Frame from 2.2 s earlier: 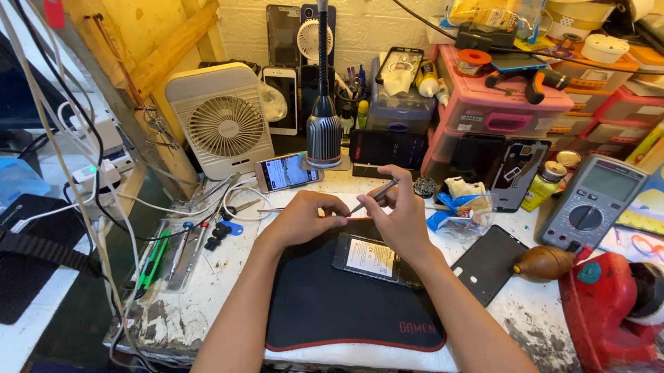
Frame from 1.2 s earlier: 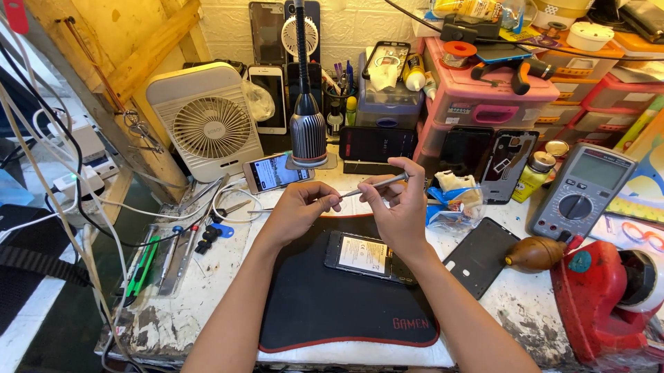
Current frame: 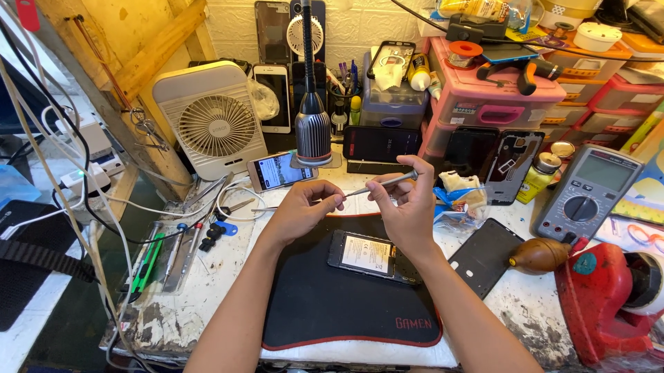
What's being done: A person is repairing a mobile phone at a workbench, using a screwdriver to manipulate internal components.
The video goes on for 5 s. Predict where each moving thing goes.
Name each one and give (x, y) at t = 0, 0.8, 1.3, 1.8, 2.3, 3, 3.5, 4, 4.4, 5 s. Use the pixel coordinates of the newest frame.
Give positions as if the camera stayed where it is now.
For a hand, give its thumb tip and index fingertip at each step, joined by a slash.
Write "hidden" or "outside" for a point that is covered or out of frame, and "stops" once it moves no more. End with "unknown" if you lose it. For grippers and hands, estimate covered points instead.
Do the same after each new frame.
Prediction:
silver precision screwdriver: (381, 184) (381, 187) (377, 187) (383, 196) (418, 217) (405, 217) (399, 222) (403, 217) (399, 221) (395, 220)
left hand: (342, 197)/(346, 196) (345, 201)/(347, 199) (344, 204)/(346, 201) (355, 223)/(355, 197) (374, 279)/(378, 240) (375, 273)/(377, 235) (374, 275)/(376, 236) (373, 277)/(385, 244) (373, 271)/(384, 250) (373, 273)/(383, 251)
right hand: (371, 183)/(400, 157) (369, 186)/(398, 159) (366, 190)/(391, 159) (373, 200)/(385, 169) (408, 219)/(414, 192) (396, 223)/(395, 193) (396, 230)/(388, 202) (389, 225)/(393, 200) (389, 227)/(387, 203) (384, 228)/(389, 204)

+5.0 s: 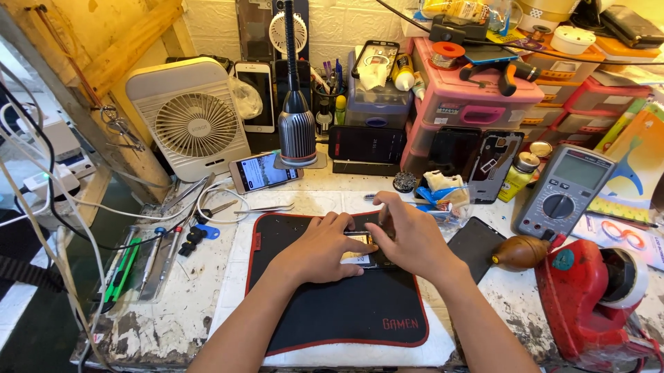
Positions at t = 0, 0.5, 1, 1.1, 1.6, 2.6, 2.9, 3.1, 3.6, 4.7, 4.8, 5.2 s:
left hand: (361, 273)/(370, 251) (361, 271)/(370, 250) (359, 273)/(368, 250) (360, 265)/(364, 245) (357, 240)/(360, 233) (359, 249)/(372, 235) (359, 250)/(372, 235) (360, 250)/(371, 235) (362, 252)/(372, 237) (362, 254)/(377, 235) (362, 251)/(376, 237) (355, 233)/(358, 234)
right hand: (371, 228)/(376, 204) (381, 228)/(377, 206) (378, 226)/(379, 204) (378, 227)/(377, 203) (378, 228)/(374, 206) (379, 228)/(373, 200) (377, 230)/(371, 202) (381, 232)/(371, 203) (374, 228)/(374, 206) (382, 226)/(380, 198) (391, 219)/(391, 190) (398, 218)/(399, 217)

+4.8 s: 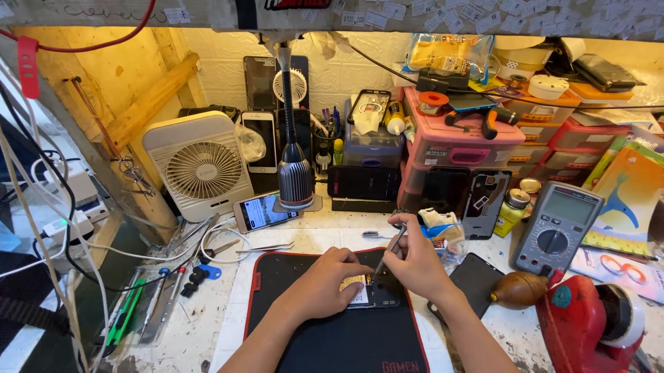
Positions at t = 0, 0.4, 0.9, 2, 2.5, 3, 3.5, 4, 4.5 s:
silver precision screwdriver: (389, 252) (389, 260) (398, 281) (399, 276) (398, 275) (399, 276) (391, 270) (383, 264) (383, 242)
left hand: (361, 287)/(375, 272) (354, 269)/(356, 269) (356, 267)/(359, 262) (354, 266)/(357, 260) (354, 268)/(356, 261) (353, 267)/(356, 261) (352, 268)/(356, 262) (355, 263)/(361, 252) (351, 255)/(353, 254)
right hand: (388, 254)/(387, 225) (395, 253)/(396, 252) (404, 281)/(394, 277) (397, 281)/(390, 275) (396, 278)/(389, 272) (398, 279)/(390, 273) (395, 272)/(390, 271) (386, 262)/(378, 261) (383, 247)/(381, 238)

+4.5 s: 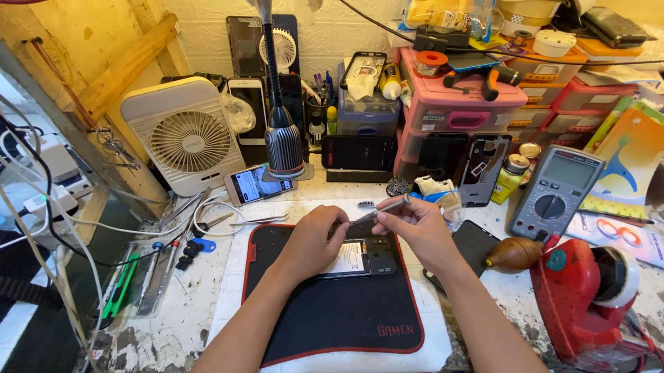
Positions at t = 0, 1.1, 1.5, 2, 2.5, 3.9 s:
right hand: (379, 218)/(377, 208) (380, 215)/(411, 182) (382, 217)/(411, 183) (379, 218)/(405, 185) (381, 219)/(396, 184) (380, 228)/(375, 192)

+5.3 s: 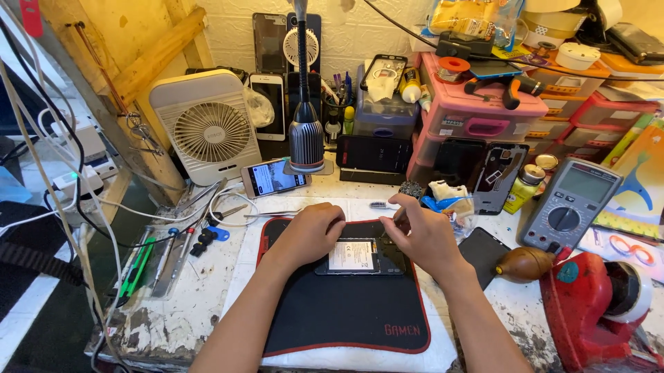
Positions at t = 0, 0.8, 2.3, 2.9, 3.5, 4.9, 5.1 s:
silver precision screwdriver: (394, 220) (386, 215) (378, 219) (354, 208) (351, 210) (349, 191) (349, 196)
bread snack in blue wrapper: (448, 205) (448, 205) (448, 205) (448, 205) (433, 219) hidden hidden
left hand: (342, 224)/(345, 221) (345, 229)/(352, 227) (353, 238)/(360, 233) (337, 218)/(345, 216) (335, 217)/(343, 213) (335, 207)/(337, 202) (335, 205)/(338, 199)
right hand: (390, 220)/(392, 202) (378, 211)/(404, 193) (360, 225)/(382, 196) (442, 217)/(478, 194) (438, 222)/(447, 199) unknown

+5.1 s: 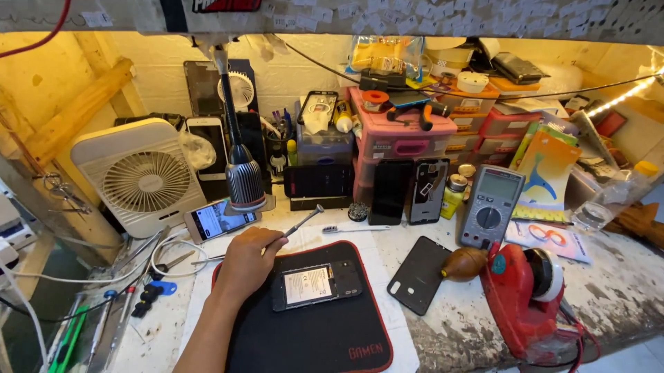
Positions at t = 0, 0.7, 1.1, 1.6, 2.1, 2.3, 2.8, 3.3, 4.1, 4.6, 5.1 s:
silver precision screwdriver: (296, 226) (294, 226) (293, 227) (294, 228) (294, 228) (292, 229) (290, 227) (291, 229) (291, 228) (298, 233) (289, 244)
bread snack in blue wrapper: hidden hidden (357, 368) (388, 215) (387, 229) stops
left hand: (283, 237)/(286, 231) (283, 243)/(283, 235) (283, 243)/(283, 237) (280, 241)/(285, 234) (279, 240)/(283, 234) (278, 241)/(283, 234) (277, 239)/(280, 234) (278, 240)/(282, 236) (282, 236)/(285, 230) (258, 235)/(262, 229) (229, 252)/(233, 250)

